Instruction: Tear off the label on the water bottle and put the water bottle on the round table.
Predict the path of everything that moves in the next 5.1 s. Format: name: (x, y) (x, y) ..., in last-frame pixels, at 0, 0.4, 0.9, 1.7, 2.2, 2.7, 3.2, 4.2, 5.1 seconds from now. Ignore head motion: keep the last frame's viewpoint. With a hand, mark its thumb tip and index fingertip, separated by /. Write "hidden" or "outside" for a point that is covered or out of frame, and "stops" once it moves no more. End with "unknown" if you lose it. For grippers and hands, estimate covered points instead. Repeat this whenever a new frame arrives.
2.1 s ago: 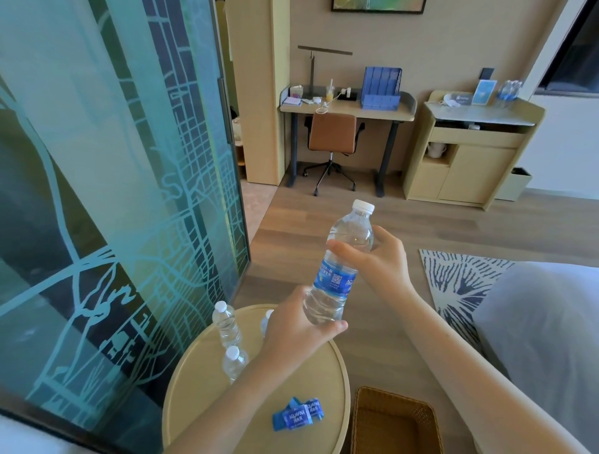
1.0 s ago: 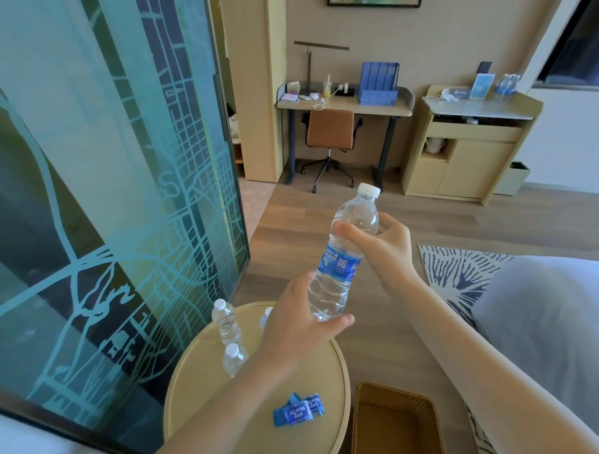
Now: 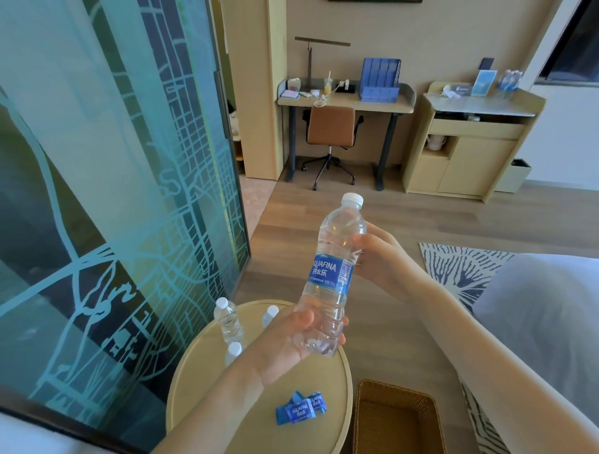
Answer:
left hand: (328, 311)/(343, 309) (333, 316)/(327, 291) (340, 317)/(332, 299) (343, 310)/(342, 298) (302, 263)/(304, 269) (329, 263)/(315, 267) (321, 264)/(322, 267) (292, 260)/(297, 265) (284, 258)/(288, 262)
right hand: (347, 240)/(333, 229) (333, 241)/(338, 213) (327, 235)/(343, 214) (326, 292)/(318, 268) (328, 292)/(323, 269) (324, 302)/(325, 267) (325, 303)/(328, 270) (335, 297)/(333, 263) (325, 307)/(323, 260)

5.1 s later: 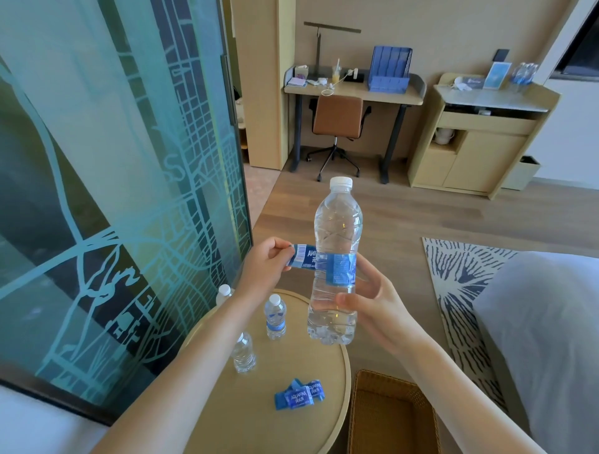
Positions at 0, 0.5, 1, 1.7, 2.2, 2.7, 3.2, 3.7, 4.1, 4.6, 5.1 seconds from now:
clear plastic water bottle: (335, 262) (336, 262) (339, 259) (348, 243) (346, 242) (329, 243) (320, 246) (317, 246) (311, 248) (318, 257) (322, 257)
blue bottle label: (328, 264) (328, 264) (333, 262) (341, 245) (340, 245) (326, 248) (320, 251) (331, 259) (334, 259) (334, 270) (329, 269)
left hand: (289, 247)/(293, 250) (289, 247)/(294, 248) (303, 249)/(301, 237) (358, 305)/(343, 259) (350, 305)/(343, 267) (335, 303)/(328, 266) (324, 306)/(320, 273) (321, 307)/(318, 273) (318, 305)/(313, 270) (320, 315)/(318, 282) (322, 317)/(319, 279)
right hand: (329, 297)/(329, 250) (332, 296)/(329, 259) (333, 292)/(334, 256) (339, 275)/(344, 245) (345, 265)/(347, 241) (361, 249)/(355, 229) (338, 249)/(323, 242) (341, 247)/(343, 251) (342, 247)/(344, 253) (336, 249)/(336, 257) (329, 262)/(327, 263)

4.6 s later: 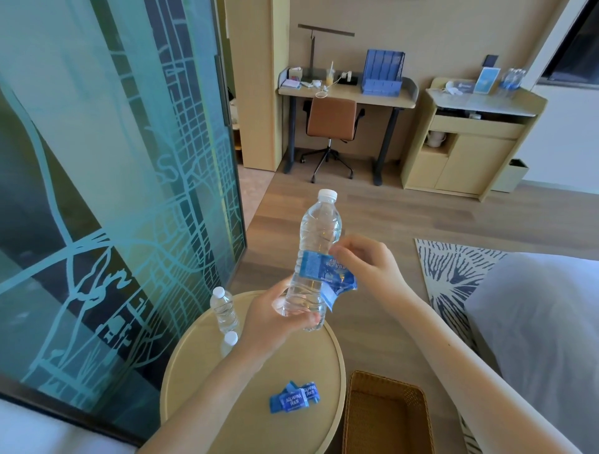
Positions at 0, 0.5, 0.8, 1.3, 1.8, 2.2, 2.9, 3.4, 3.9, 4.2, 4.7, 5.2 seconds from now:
clear plastic water bottle: (314, 259) (318, 259) (318, 262) (319, 261) (315, 262) (311, 266) (312, 273) (301, 286) (282, 302) (245, 322) (225, 369) (219, 385)
blue bottle label: (330, 272) (325, 271) (324, 274) (324, 276) (323, 282) (325, 278) (338, 278) (328, 287) (311, 299) (310, 301) (297, 358) (285, 395)
left hand: (317, 317)/(314, 284) (319, 319)/(315, 281) (319, 321)/(313, 281) (318, 322)/(314, 285) (319, 321)/(312, 284) (316, 325)/(310, 288) (312, 335)/(305, 296) (314, 300)/(306, 292) (299, 327)/(284, 299) (267, 346)/(246, 309) (246, 396)/(225, 363) (239, 402)/(216, 380)
right hand: (333, 251)/(332, 260) (325, 264)/(323, 266) (322, 271)/(321, 273) (324, 272)/(320, 271) (318, 275)/(315, 276) (327, 266)/(324, 268) (337, 248)/(339, 255) (330, 263)/(330, 269) (313, 273)/(313, 279) (309, 274)/(309, 281) (289, 337)/(290, 341) (281, 385)/(282, 383)

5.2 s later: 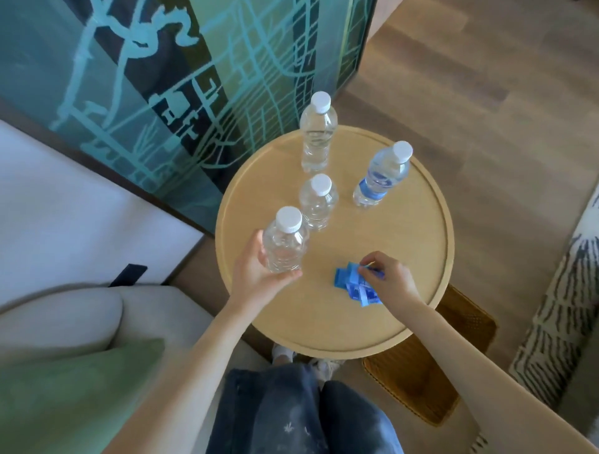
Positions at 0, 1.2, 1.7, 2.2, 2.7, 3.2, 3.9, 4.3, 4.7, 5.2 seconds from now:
clear plastic water bottle: (285, 242) (279, 231) stops
blue bottle label: (361, 282) (372, 263) stops
clear plastic water bottle: (382, 175) (382, 175) (382, 175) (382, 175) (382, 175) (382, 175) (438, 213) (597, 222) hidden hidden
blue bottle label: (373, 189) (373, 189) (373, 189) (373, 189) (373, 189) (373, 189) (413, 228) (532, 237) outside outside
left hand: (306, 272)/(283, 233) (281, 264)/(265, 251) (355, 301)/(353, 277) (364, 333)/(352, 303) (387, 240)/(374, 227) (364, 252)/(356, 243) (361, 275)/(357, 253) (466, 259)/(436, 220) outside unknown
right hand: (360, 268)/(362, 268) (378, 266)/(381, 255) (422, 292)/(424, 277) (437, 331)/(445, 316) (439, 234)/(452, 213) (376, 183)/(406, 149) (427, 209)/(454, 193) outside unknown

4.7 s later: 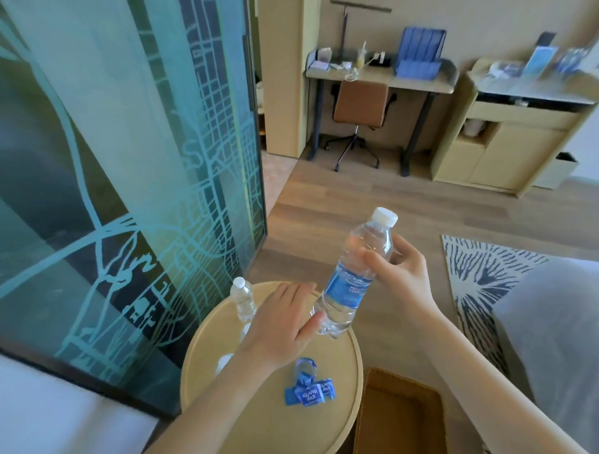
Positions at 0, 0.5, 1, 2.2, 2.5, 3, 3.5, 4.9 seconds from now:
clear plastic water bottle: (354, 273) (356, 260) (357, 261) (355, 273) (356, 276) (358, 282) (363, 281) (357, 262)
blue bottle label: (347, 286) (350, 272) (352, 271) (351, 283) (352, 285) (353, 289) (349, 281) (343, 267)
left hand: (322, 310)/(312, 287) (338, 300)/(331, 279) (353, 301)/(353, 282) (346, 295)/(332, 274) (351, 288)/(339, 283) (328, 279)/(333, 284) (304, 256)/(312, 264) (332, 292)/(323, 269)
right hand: (360, 252)/(361, 237) (368, 226)/(357, 219) (374, 216)/(352, 210) (352, 252)/(361, 231) (353, 256)/(363, 233) (358, 260)/(368, 239) (380, 257)/(373, 235) (362, 239)/(368, 213)

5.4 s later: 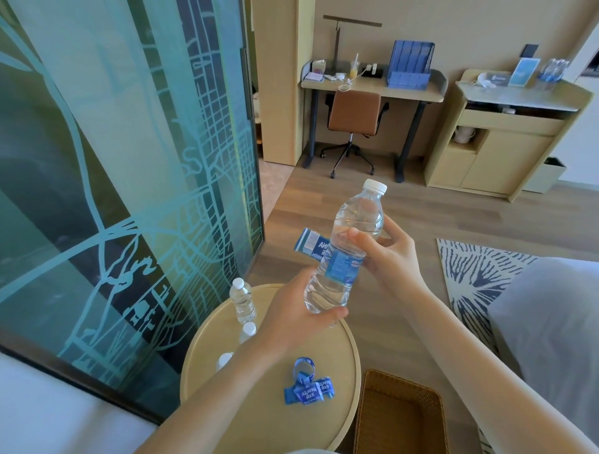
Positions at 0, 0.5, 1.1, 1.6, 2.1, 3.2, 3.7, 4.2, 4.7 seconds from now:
clear plastic water bottle: (346, 251) (339, 260) (333, 260) (316, 256) (310, 258) (320, 270) (294, 267) (279, 287) (274, 312)
blue bottle label: (334, 259) (329, 266) (335, 273) (329, 271) (333, 277) (322, 286) (341, 288) (327, 338) (309, 378)
left hand: (347, 308)/(336, 271) (337, 312)/(333, 287) (328, 309)/(326, 283) (317, 303)/(313, 282) (314, 303)/(309, 277) (319, 313)/(315, 303) (302, 304)/(299, 292) (283, 323)/(280, 307) (280, 341)/(277, 331)
right hand: (350, 232)/(356, 210) (355, 242)/(345, 218) (347, 263)/(350, 229) (352, 270)/(349, 257) (362, 269)/(351, 263) (325, 283)/(329, 292) (344, 274)/(342, 276) (330, 324)/(327, 323) (318, 372)/(315, 367)

